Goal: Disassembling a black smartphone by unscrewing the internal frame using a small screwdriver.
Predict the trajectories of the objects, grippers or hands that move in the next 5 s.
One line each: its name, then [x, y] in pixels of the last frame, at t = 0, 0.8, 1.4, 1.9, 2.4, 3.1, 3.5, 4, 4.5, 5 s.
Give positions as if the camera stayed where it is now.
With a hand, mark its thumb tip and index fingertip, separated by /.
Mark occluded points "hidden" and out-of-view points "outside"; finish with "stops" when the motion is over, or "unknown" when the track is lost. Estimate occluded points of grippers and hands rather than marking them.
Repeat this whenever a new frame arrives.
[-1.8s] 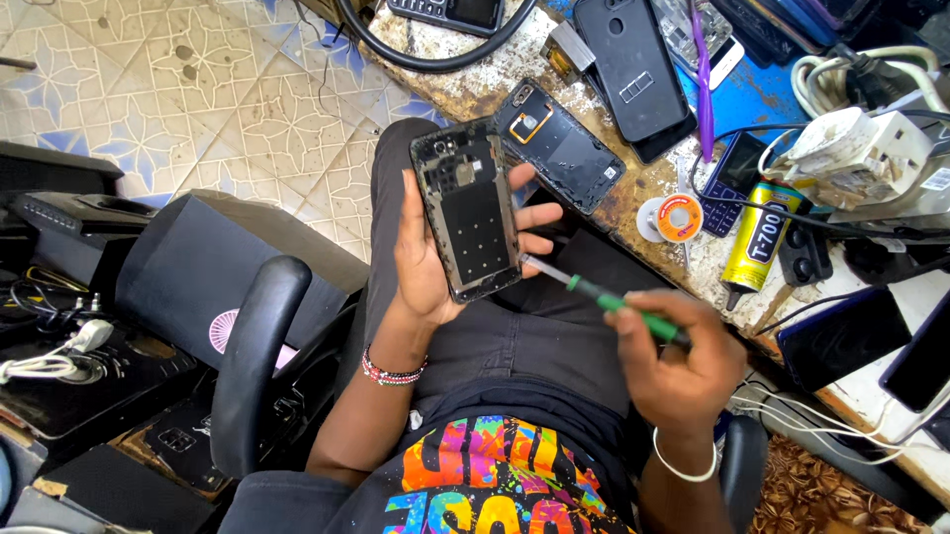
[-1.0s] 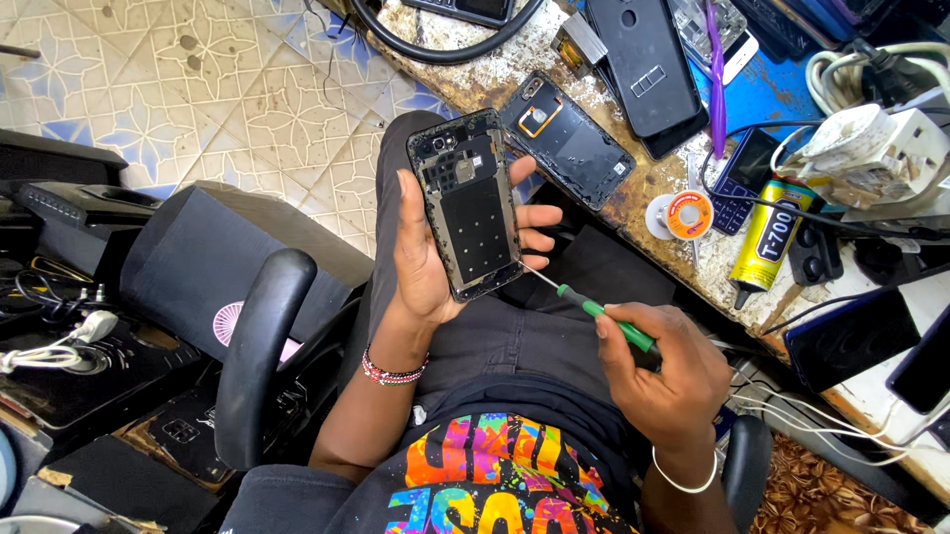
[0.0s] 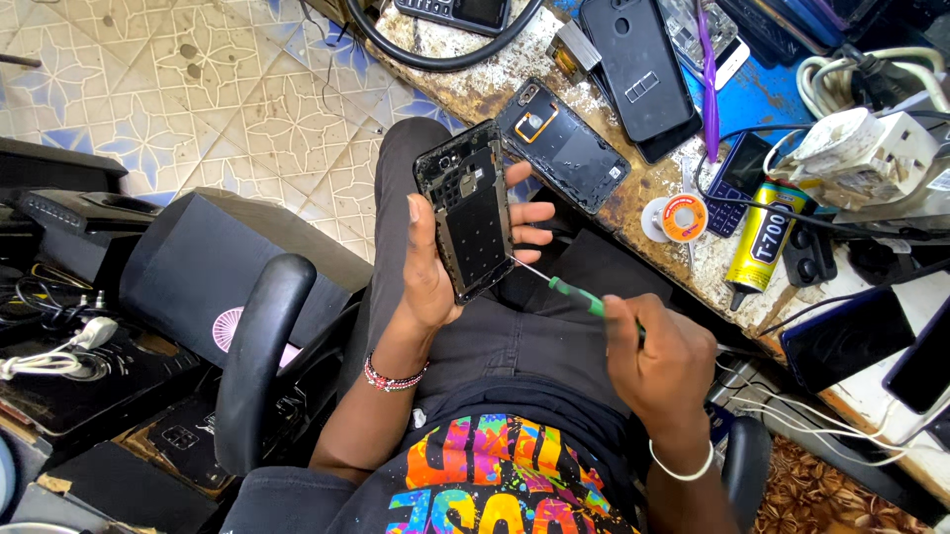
small green-handled screwdriver: [586, 301] [580, 301] [576, 298] [575, 296] [585, 293] [650, 231] [631, 217] [625, 213] [621, 211] [624, 238]
left hand: [411, 202]/[522, 169] [408, 205]/[520, 171] [415, 201]/[526, 179] [417, 202]/[523, 183] [394, 198]/[507, 177] [394, 191]/[509, 179] [399, 188]/[519, 187] [405, 187]/[525, 193] [410, 182]/[525, 191] [407, 179]/[545, 172]
right hand: [613, 304]/[618, 331] [611, 306]/[605, 340] [603, 303]/[602, 331] [582, 315]/[596, 294] [603, 304]/[607, 289] [644, 232]/[661, 224] [631, 218]/[642, 203] [624, 209]/[635, 195] [616, 206]/[627, 191] [628, 255]/[645, 241]

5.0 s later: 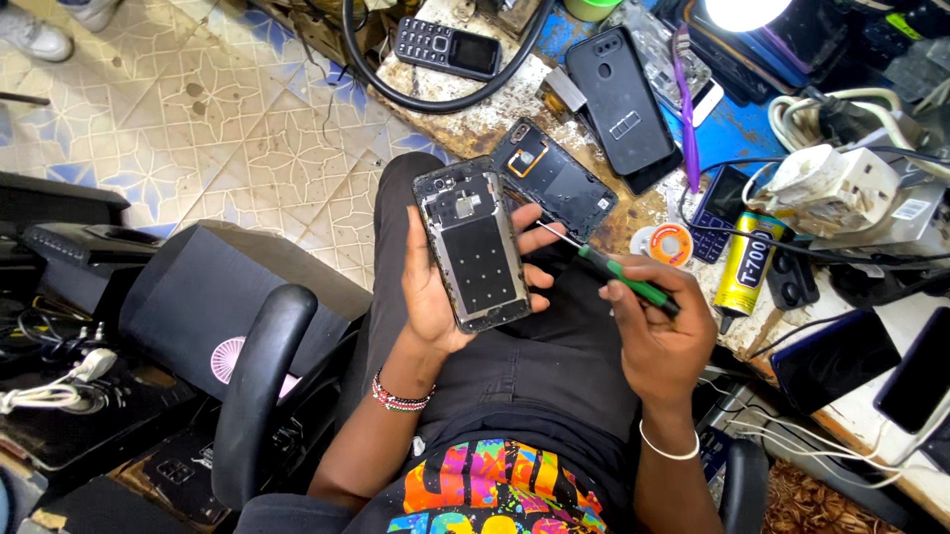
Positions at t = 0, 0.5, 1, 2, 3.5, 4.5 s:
black smartphone with exposed inner frame: [472, 246] [470, 261] [474, 265] [457, 248] [463, 257] [455, 255]
small green-handled screwdriver: [612, 267] [620, 291] [618, 296] [558, 355] [554, 338] [548, 336]
left hand: [406, 214]/[535, 206] [404, 233]/[540, 223] [408, 237]/[543, 227] [396, 220]/[515, 204] [415, 240]/[509, 210] [408, 243]/[505, 211]
right hand: [616, 283]/[632, 270] [631, 302]/[649, 291] [624, 305]/[643, 293] [575, 380]/[576, 364] [572, 358]/[577, 338] [564, 347]/[573, 348]

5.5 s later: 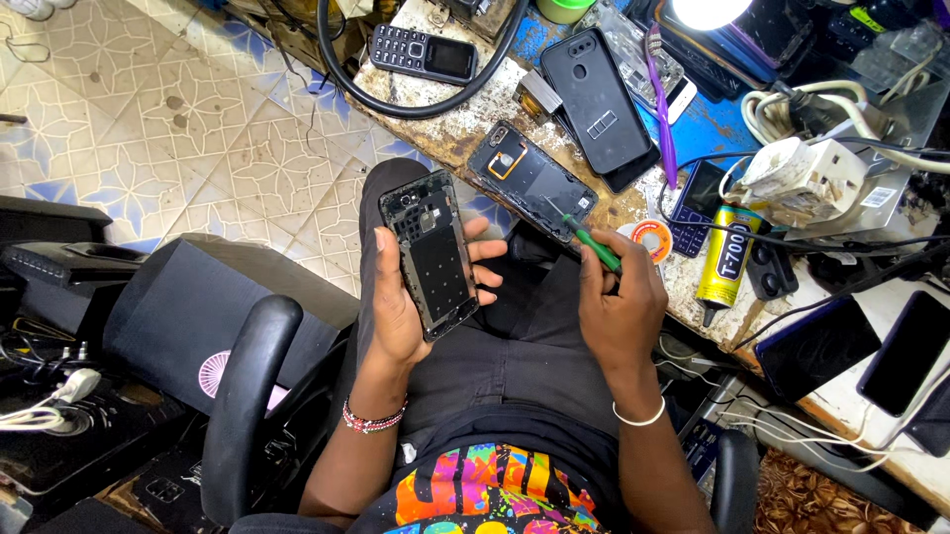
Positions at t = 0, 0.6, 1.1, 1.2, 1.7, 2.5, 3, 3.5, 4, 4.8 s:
black smartphone with exposed inner frame: [430, 255] [439, 267] [441, 270] [441, 270] [440, 270] [441, 275] [440, 279] [436, 274] [437, 277] [435, 265]
small green-handled screwdriver: [585, 237] [587, 284] [591, 292] [593, 293] [589, 293] [594, 293] [596, 301] [591, 298] [592, 304] [535, 371]
left hand: [376, 233]/[481, 218] [367, 242]/[509, 227] [369, 247]/[511, 229] [370, 245]/[513, 233] [371, 242]/[510, 230] [368, 247]/[508, 233] [368, 248]/[511, 241] [367, 252]/[510, 238] [370, 257]/[507, 234] [368, 236]/[495, 219]
right hand: [589, 244]/[598, 228] [602, 299]/[611, 284] [605, 308]/[618, 295] [607, 310]/[615, 302] [605, 309]/[609, 302] [605, 310]/[612, 299] [610, 317]/[616, 307] [606, 314]/[611, 307] [607, 319]/[616, 305] [551, 384]/[558, 373]

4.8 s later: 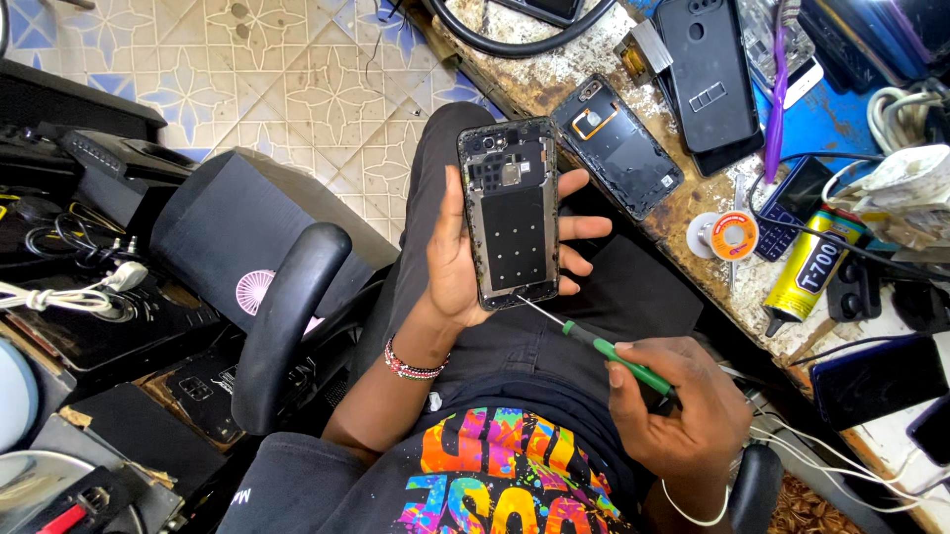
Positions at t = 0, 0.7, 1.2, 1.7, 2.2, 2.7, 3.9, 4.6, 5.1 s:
black smartphone with exposed inner frame: [511, 215] [518, 215] [517, 212] [515, 214] [523, 217] [522, 221] [515, 220] [558, 206] [552, 212]
small green-handled screwdriver: [601, 346] [579, 348] [568, 344] [567, 334] [570, 335] [573, 337] [681, 226] [669, 223] [677, 244]
left hand: [448, 172]/[584, 177] [459, 175]/[583, 171] [465, 183]/[568, 164] [465, 181]/[563, 162] [474, 186]/[568, 169] [477, 193]/[567, 172] [462, 172]/[573, 182] [525, 151]/[603, 158] [494, 151]/[613, 163]
right hand: [616, 362]/[625, 352] [590, 369]/[596, 358] [581, 361]/[590, 345] [583, 364]/[590, 334] [580, 366]/[594, 323] [600, 349]/[598, 356] [684, 232]/[697, 215] [673, 225]/[684, 209] [705, 256]/[696, 242]

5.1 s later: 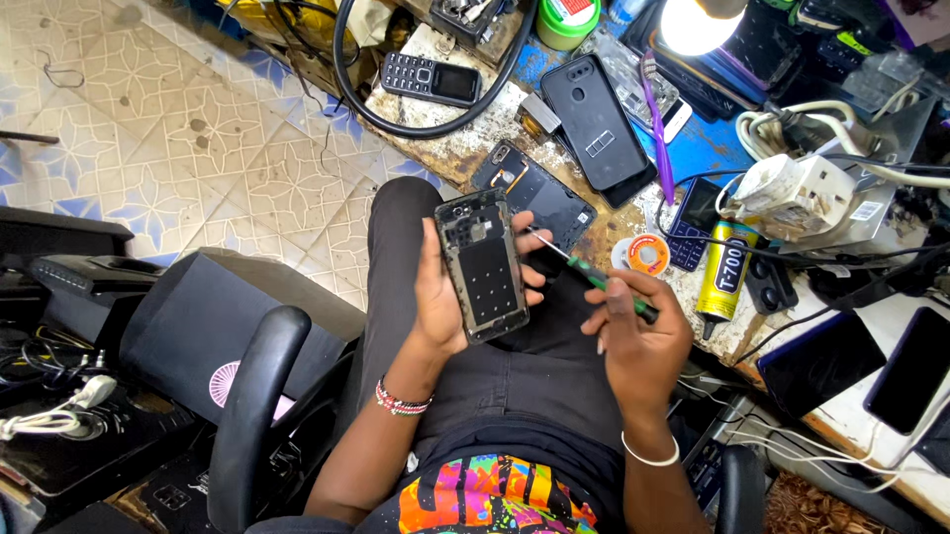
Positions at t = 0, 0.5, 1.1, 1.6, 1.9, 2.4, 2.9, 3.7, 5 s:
black smartphone with exposed inner frame: [482, 266] [471, 288] [468, 290] [472, 294] [476, 296] [478, 296] [484, 306] [484, 315] [405, 293]
small green-handled screwdriver: [594, 276] [604, 298] [610, 309] [612, 311] [612, 313] [622, 328] [572, 337] [561, 340] [544, 351]
left hand: [421, 223]/[527, 216] [403, 245]/[532, 240] [402, 247]/[533, 247] [408, 251]/[538, 250] [413, 251]/[542, 251] [418, 244]/[527, 231] [444, 264]/[529, 249] [437, 263]/[531, 244] [353, 257]/[444, 233]
right hand: [618, 283]/[610, 271] [622, 311]/[625, 294] [628, 321]/[629, 311] [625, 322]/[630, 315] [625, 322]/[634, 315] [644, 337]/[652, 334] [584, 352]/[590, 344] [577, 362]/[588, 341] [538, 354]/[536, 348]

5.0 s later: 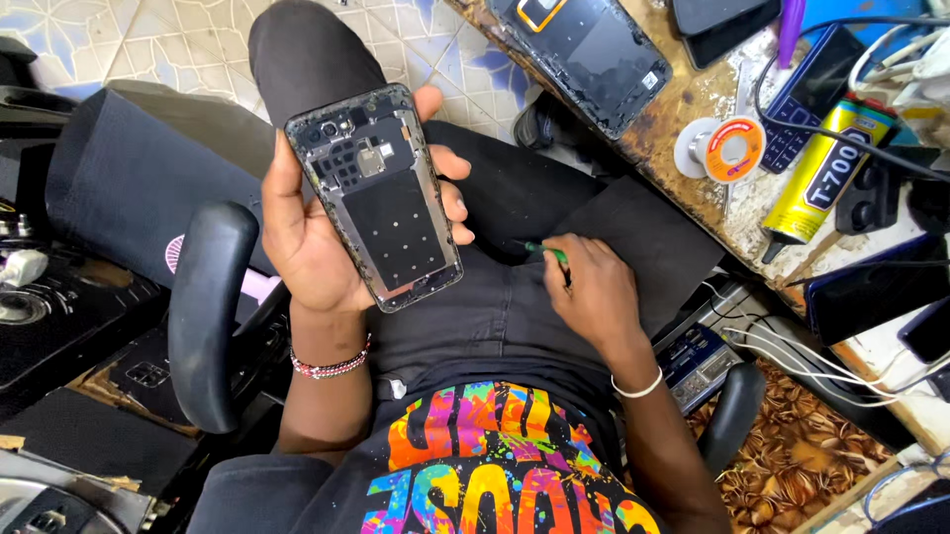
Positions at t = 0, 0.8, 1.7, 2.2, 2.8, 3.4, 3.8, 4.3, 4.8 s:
black smartphone with exposed inner frame: [376, 199] [409, 223] [506, 269] [495, 272] [493, 271] [492, 272] [495, 268] [506, 253] [486, 267]
small green-handled screwdriver: [555, 255] [581, 256] [630, 300] [616, 298] [617, 306] [616, 307] [614, 315] [606, 328] [596, 313]
left hand: [283, 139]/[436, 98] [333, 144]/[485, 154] [444, 176]/[591, 185] [426, 190]/[575, 187] [427, 207]/[565, 186] [425, 208]/[566, 188] [431, 257]/[556, 188] [438, 287]/[553, 182] [419, 271]/[544, 176]
right hand: [548, 258]/[546, 249] [590, 261]/[582, 248] [655, 326]/[662, 304] [643, 323]/[646, 305] [640, 335]/[650, 311] [643, 333]/[647, 312] [639, 339]/[642, 312] [653, 359]/[631, 341] [605, 348]/[642, 328]

